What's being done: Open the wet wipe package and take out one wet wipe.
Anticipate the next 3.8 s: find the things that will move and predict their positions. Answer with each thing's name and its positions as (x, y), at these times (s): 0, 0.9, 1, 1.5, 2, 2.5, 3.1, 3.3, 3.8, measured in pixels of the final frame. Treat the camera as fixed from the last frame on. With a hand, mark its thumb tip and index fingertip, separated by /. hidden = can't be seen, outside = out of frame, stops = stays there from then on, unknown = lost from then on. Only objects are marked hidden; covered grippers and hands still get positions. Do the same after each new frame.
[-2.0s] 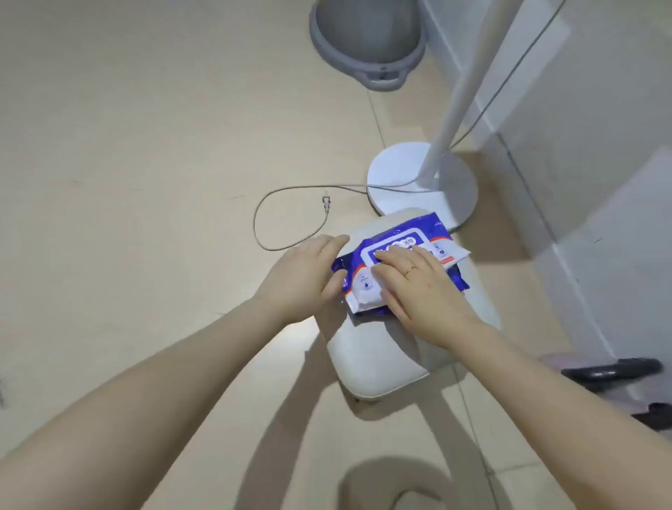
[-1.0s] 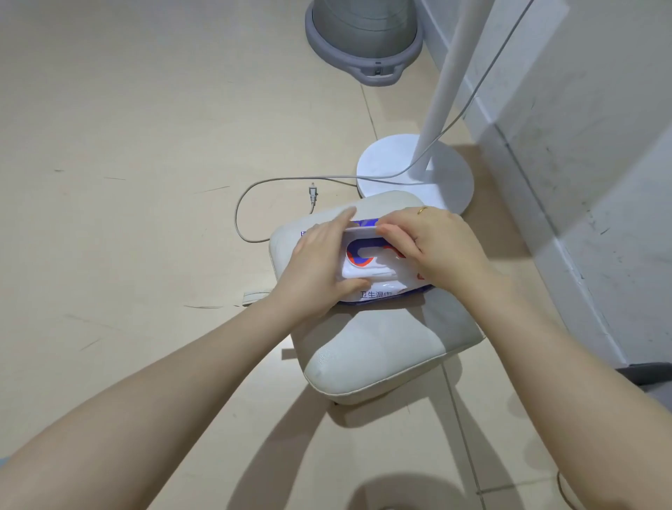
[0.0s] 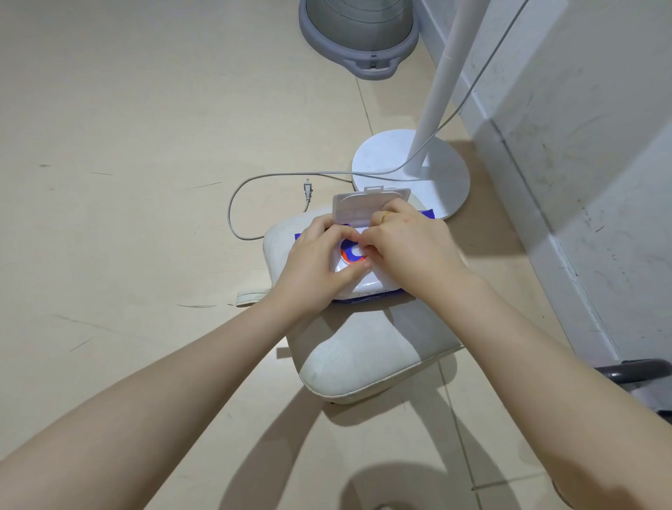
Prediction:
blue and white wet wipe package: (360, 260) (367, 260) (367, 260) (365, 260) (362, 261) (364, 261) (374, 254) (376, 253) (356, 244)
white wet wipe: (357, 250) (364, 247) (361, 246) (360, 245) (354, 248) (357, 248) (415, 223) (485, 214) (483, 258)
left hand: (374, 261)/(365, 241) (368, 259)/(364, 237) (367, 254)/(366, 237) (371, 256)/(362, 238) (369, 257)/(358, 239) (375, 257)/(364, 232) (359, 252)/(361, 234) (353, 254)/(368, 226) (465, 245)/(448, 220)
right hand: (368, 236)/(358, 237) (380, 236)/(381, 246) (375, 237)/(371, 240) (377, 248)/(377, 254) (356, 237)/(352, 236) (366, 234)/(366, 239) (459, 172)/(449, 178) (532, 147)/(532, 147) (503, 226)/(509, 223)

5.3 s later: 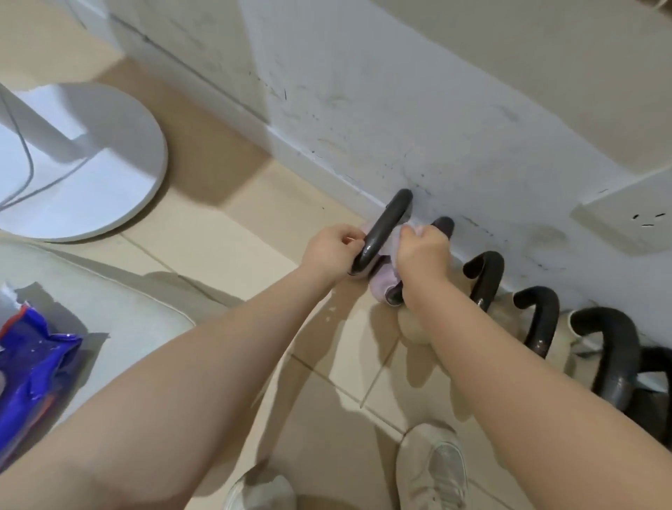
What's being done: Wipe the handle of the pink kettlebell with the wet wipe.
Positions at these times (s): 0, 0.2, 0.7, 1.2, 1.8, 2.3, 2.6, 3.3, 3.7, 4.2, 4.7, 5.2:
white wet wipe: (404, 233) (389, 252) (368, 252) (359, 240) (349, 245) (351, 250) (357, 262) (349, 252) (368, 246) (382, 225) (382, 230) (369, 222)
pink kettlebell with black handle: (378, 237) (378, 233) (379, 232) (382, 231) (380, 234) (388, 223) (388, 223) (383, 227) (366, 248) (373, 239) (367, 249) (353, 257)
left hand: (359, 245)/(368, 244) (357, 243)/(377, 246) (334, 229)/(359, 244) (295, 214)/(328, 230) (284, 224)/(319, 235) (314, 239)/(330, 241) (339, 270)/(351, 258) (313, 260)/(319, 241) (333, 250)/(337, 245) (383, 245)/(365, 233) (370, 269)/(351, 260) (339, 291)/(331, 284)
right hand: (402, 224)/(394, 237) (401, 246)/(398, 246) (363, 237)/(362, 244) (337, 279)/(351, 248) (358, 271)/(360, 271) (352, 273)/(361, 249) (372, 264)/(348, 246) (369, 254)/(370, 260) (391, 242)/(371, 230) (396, 226)/(386, 222) (401, 227)/(379, 218) (369, 231)/(357, 213)

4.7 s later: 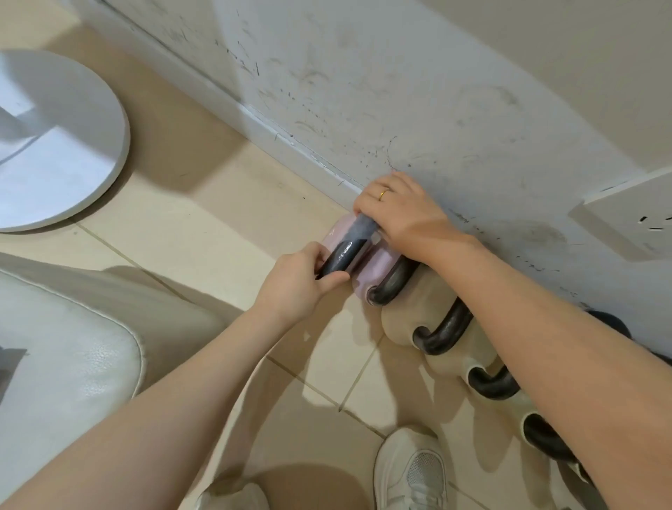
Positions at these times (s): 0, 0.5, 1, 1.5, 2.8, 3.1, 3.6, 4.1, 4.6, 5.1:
white wet wipe: (364, 224) (350, 216) (350, 221) hidden (385, 208) (351, 225) (383, 217) (392, 209) (375, 246) (367, 263)
pink kettlebell with black handle: (348, 245) (331, 254) (325, 243) (347, 241) (349, 244) (345, 248) (350, 239) (359, 230) (355, 231) (354, 234)
left hand: (348, 269)/(329, 257) (314, 291)/(306, 284) (313, 286)/(304, 282) (346, 266)/(337, 262) (342, 281)/(331, 278) (332, 290)/(327, 283) (340, 276)/(333, 272) (344, 244)/(348, 232) (308, 240)/(314, 227) (301, 245)/(313, 228)
right hand: (385, 222)/(361, 211) (350, 226)/(338, 205) (336, 191)/(340, 203) (362, 187)/(355, 195) (396, 201)/(354, 205) (399, 201)/(353, 209) (397, 207)/(343, 209) (409, 194)/(374, 204) (377, 240)/(371, 237) (343, 252)/(351, 230)

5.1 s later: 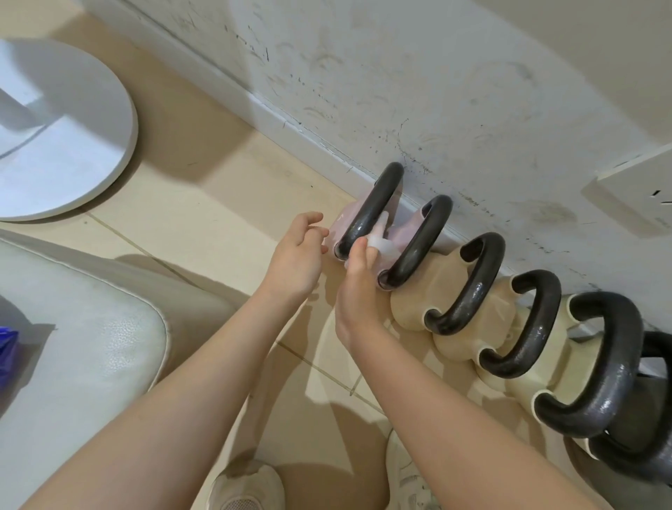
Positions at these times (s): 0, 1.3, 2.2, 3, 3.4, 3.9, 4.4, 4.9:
white wet wipe: (380, 245) (430, 171) (396, 269) (407, 242) (402, 264) (396, 267) (379, 281) (376, 267)
pink kettlebell with black handle: (413, 244) (413, 244) (413, 244) (430, 238) (427, 232) (414, 241) (410, 246) (421, 243)
left hand: (315, 227)/(326, 212) (362, 243)/(368, 247) (382, 263)/(398, 267) (387, 224)/(403, 257) (395, 228)/(422, 260) (365, 238)/(388, 267) (371, 257)/(388, 287) (346, 248)/(367, 254)
right hand: (357, 233)/(363, 213) (465, 166)/(436, 187) (404, 250)/(389, 264) (414, 231)/(409, 239) (405, 250)/(386, 254) (400, 255)/(403, 260) (368, 269)/(379, 264) (389, 280)/(380, 266)

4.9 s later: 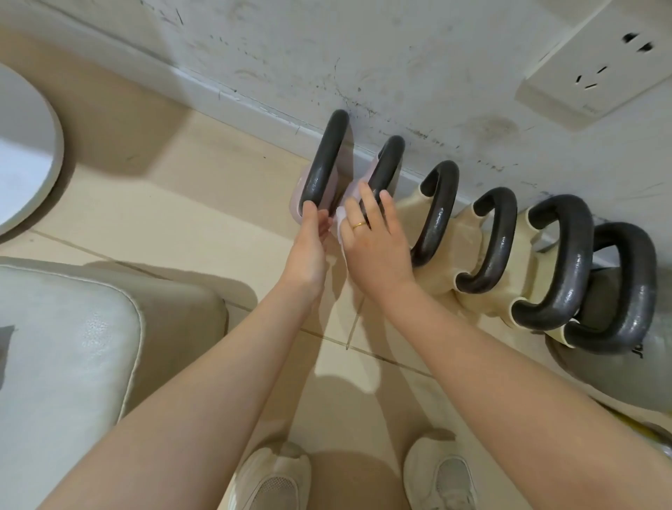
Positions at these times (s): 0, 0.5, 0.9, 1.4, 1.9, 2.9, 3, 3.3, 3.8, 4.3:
white wet wipe: (342, 219) (342, 220) (351, 200) (385, 207) (392, 190) (367, 164) (368, 162) (383, 151) (375, 152) (383, 157)
pink kettlebell with black handle: (378, 181) (378, 184) (389, 179) (384, 188) (387, 184) (396, 180) (396, 180) (391, 187) (379, 191) (373, 202)
left hand: (308, 203)/(331, 208) (303, 216)/(333, 226) (326, 196)/(355, 209) (338, 187)/(363, 202) (335, 183)/(369, 198) (346, 202)/(373, 206) (351, 214)/(373, 201) (374, 195)/(377, 195) (376, 210)/(367, 216) (368, 243)/(354, 244)
right hand: (357, 228)/(347, 219) (360, 231)/(354, 226) (363, 225)/(350, 211) (369, 203)/(358, 206) (385, 178)/(391, 170) (347, 179)/(356, 171) (356, 169)/(356, 166) (383, 153)/(379, 140) (363, 162)/(353, 170) (398, 141)/(368, 164)

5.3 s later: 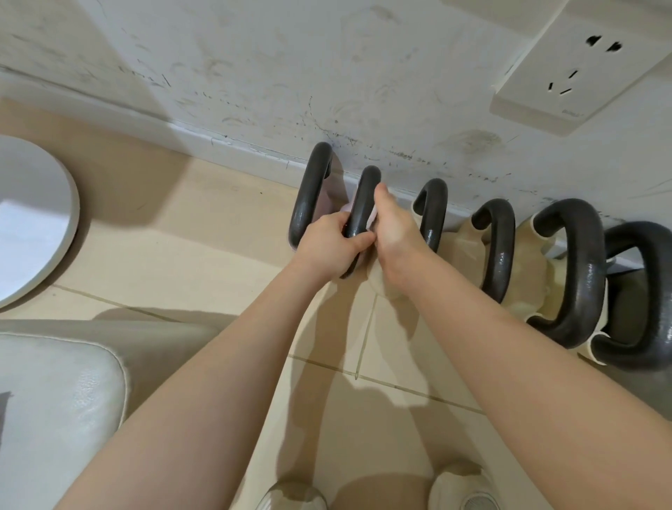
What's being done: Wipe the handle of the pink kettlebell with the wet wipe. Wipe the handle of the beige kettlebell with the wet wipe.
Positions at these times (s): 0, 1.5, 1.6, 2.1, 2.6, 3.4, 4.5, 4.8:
white wet wipe: (373, 218) (367, 210) (367, 208) (368, 198) (392, 185) (376, 218) (468, 248) (447, 235)
pink kettlebell with black handle: (358, 216) (359, 243) (358, 244) (358, 245) (355, 235) (364, 213) (369, 218) (369, 218)
left hand: (373, 233)/(363, 240) (381, 285)/(355, 289) (378, 288)/(352, 290) (372, 298)/(354, 299) (365, 273)/(354, 276) (373, 239)/(364, 243) (420, 246)/(415, 230) (422, 252)/(419, 220)
right hand: (373, 180)/(349, 204) (356, 216)/(368, 205) (364, 209)/(367, 222) (372, 186)/(374, 208) (370, 186)/(384, 189) (384, 197)/(350, 213) (483, 253)/(486, 273) (441, 214)/(428, 228)

